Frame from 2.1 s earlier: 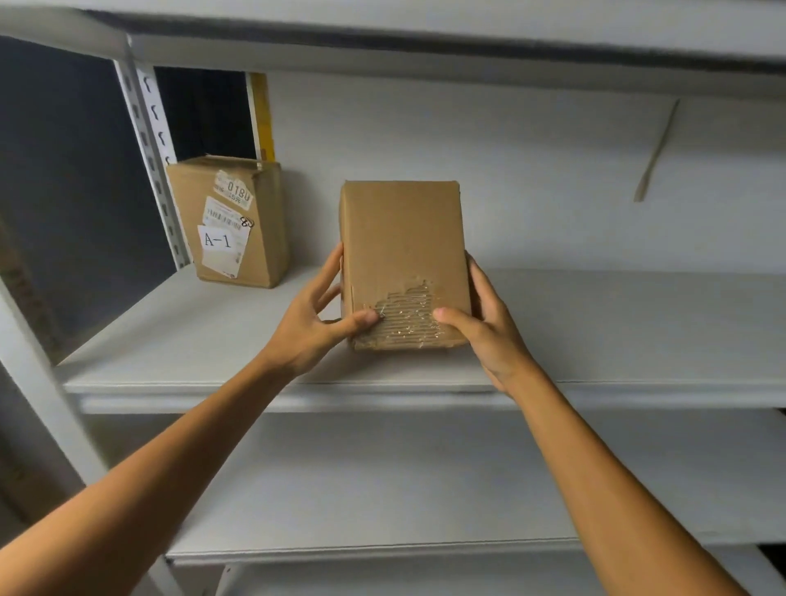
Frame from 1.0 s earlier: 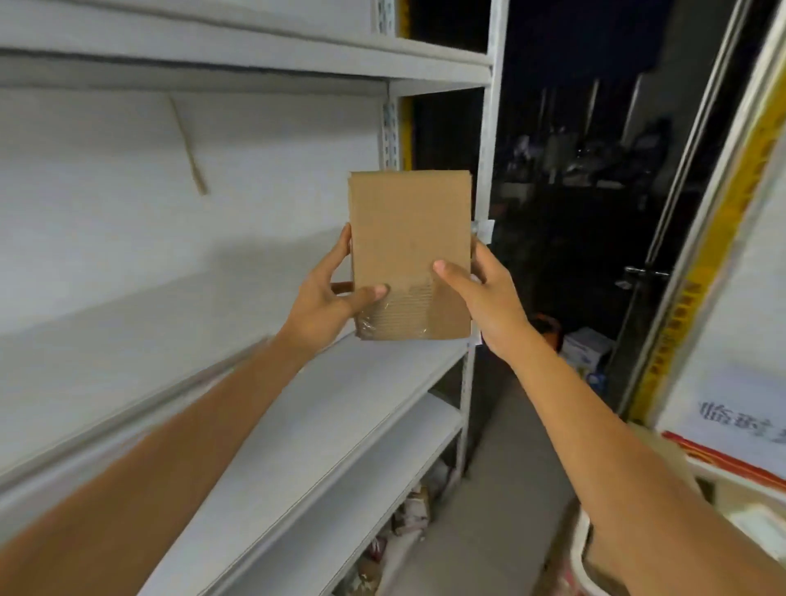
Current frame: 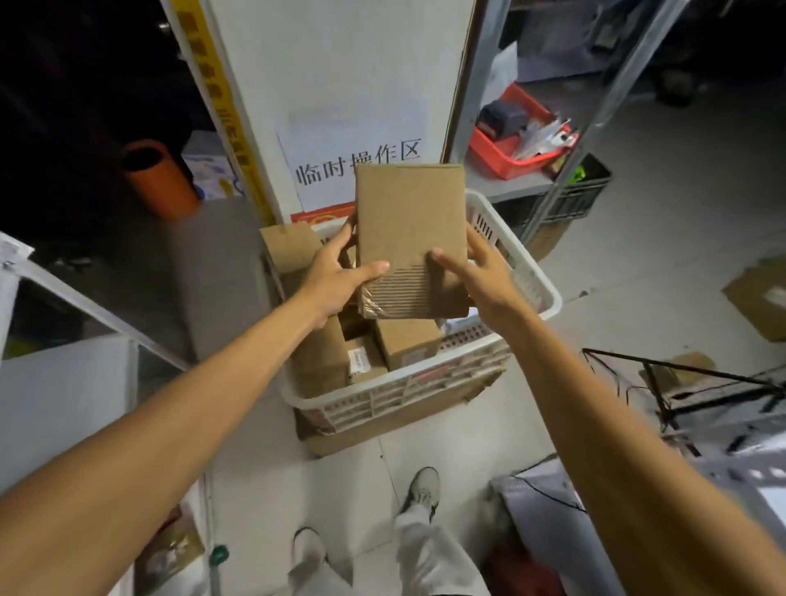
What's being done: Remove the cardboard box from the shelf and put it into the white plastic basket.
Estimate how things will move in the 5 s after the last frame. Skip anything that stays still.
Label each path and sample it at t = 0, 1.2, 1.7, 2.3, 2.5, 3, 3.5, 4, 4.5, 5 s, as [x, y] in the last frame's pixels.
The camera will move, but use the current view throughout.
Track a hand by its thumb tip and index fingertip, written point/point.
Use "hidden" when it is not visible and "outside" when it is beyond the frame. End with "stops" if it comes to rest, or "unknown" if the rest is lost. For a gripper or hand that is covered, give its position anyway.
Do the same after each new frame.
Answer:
plain cardboard box with torn, taped patch: [411, 241] [444, 233] [441, 232] [446, 236] stops
left hand: [384, 264]/[353, 222] [463, 262]/[457, 233] [450, 266]/[451, 239] [311, 261]/[303, 238] [125, 287]/[104, 249] unknown
right hand: [429, 249]/[439, 221] [457, 241]/[465, 228] [460, 242]/[465, 228] [338, 239]/[332, 235] [169, 240]/[150, 230] unknown

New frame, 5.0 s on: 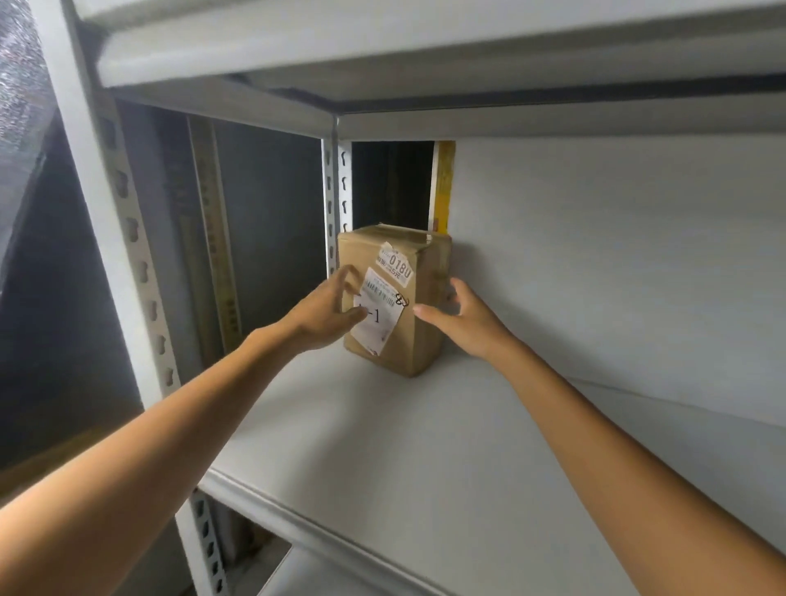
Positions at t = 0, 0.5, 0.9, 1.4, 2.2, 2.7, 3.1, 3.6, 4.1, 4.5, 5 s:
cardboard box with A-1 and 018U stickers: [393, 299] [396, 300] [402, 316] [604, 369] hidden hidden hidden hidden hidden hidden hidden
left hand: [367, 308]/[362, 270] [371, 296]/[361, 273] [370, 308]/[359, 290] [591, 397]/[560, 332] unknown
right hand: [415, 302]/[442, 273] [402, 317]/[436, 286] [416, 339]/[449, 300] [732, 420]/[726, 375] unknown

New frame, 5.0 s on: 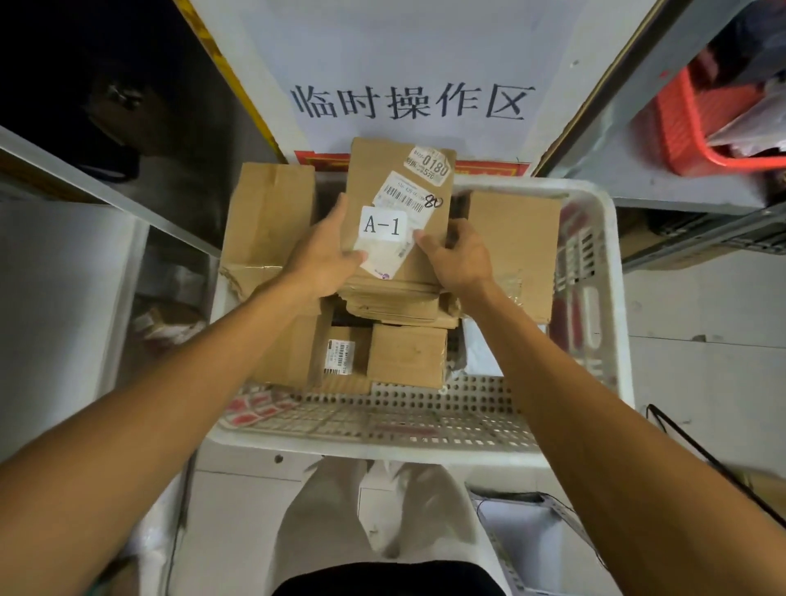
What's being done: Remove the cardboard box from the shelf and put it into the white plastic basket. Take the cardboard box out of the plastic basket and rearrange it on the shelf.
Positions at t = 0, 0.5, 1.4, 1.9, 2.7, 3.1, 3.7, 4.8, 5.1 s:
cardboard box with upright A-1 shipping label: [268, 227] [268, 227] [278, 245] [274, 243] [136, 173] outside outside hidden hidden
left hand: [362, 258]/[347, 189] [328, 250]/[325, 197] [183, 246]/[184, 202] [226, 268]/[197, 223] outside outside unknown
right hand: [417, 230]/[437, 225] [418, 245]/[422, 235] [238, 229]/[268, 204] [247, 257]/[279, 237] [63, 266]/[100, 198] outside outside unknown

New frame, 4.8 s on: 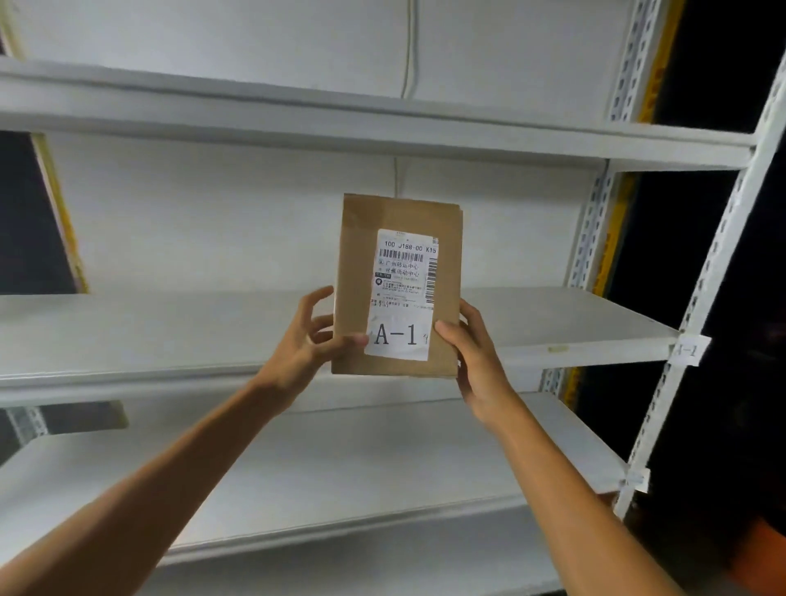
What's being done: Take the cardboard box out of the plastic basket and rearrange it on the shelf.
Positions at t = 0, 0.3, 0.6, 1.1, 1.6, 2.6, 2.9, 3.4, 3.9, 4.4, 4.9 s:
cardboard box with upright A-1 shipping label: [398, 285] [339, 262] [318, 259] [345, 262] [346, 255] stops
left hand: [365, 342]/[344, 289] [307, 306]/[296, 263] [295, 298]/[295, 259] [322, 286]/[316, 262] [325, 282]/[326, 267] [375, 293]/[386, 276] [474, 341]/[487, 317] [751, 595]/[776, 548] outside outside outside
right hand: [437, 326]/[440, 297] [365, 294]/[369, 273] [337, 284]/[349, 259] [349, 275]/[361, 260] [352, 268]/[354, 259] [405, 279]/[424, 267] [503, 331]/[531, 316] outside outside outside outside

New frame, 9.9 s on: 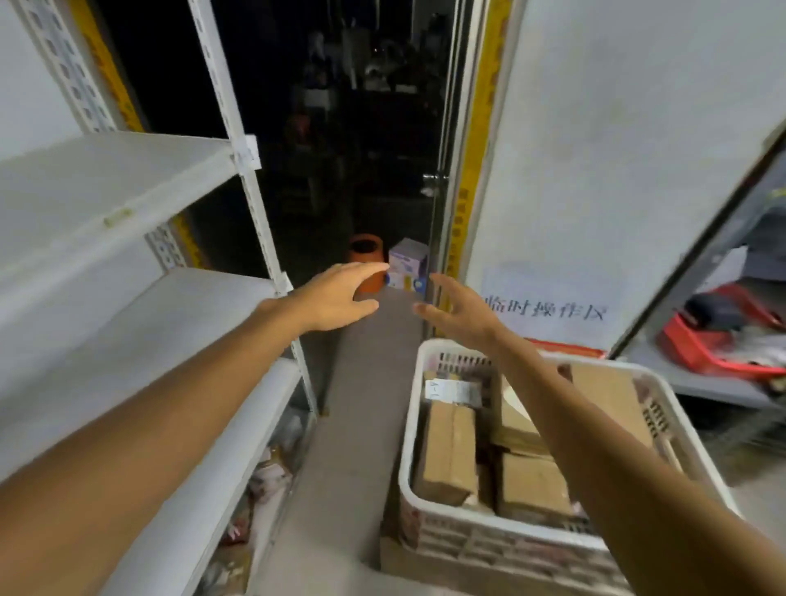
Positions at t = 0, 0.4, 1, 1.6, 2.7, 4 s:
plain cardboard box with torn, taped patch: [610, 403] [610, 403] [610, 403] [612, 401] [636, 401] [429, 109]
left hand: [378, 301]/[387, 258] [520, 403]/[529, 371] [573, 406]/[577, 388] [603, 409]/[579, 385] [628, 417]/[596, 403] [437, 143]/[353, 112]
right hand: [411, 304]/[430, 275] [559, 402]/[567, 380] [628, 419]/[636, 412] [628, 412]/[630, 411] [657, 418]/[656, 406] [466, 128]/[454, 114]

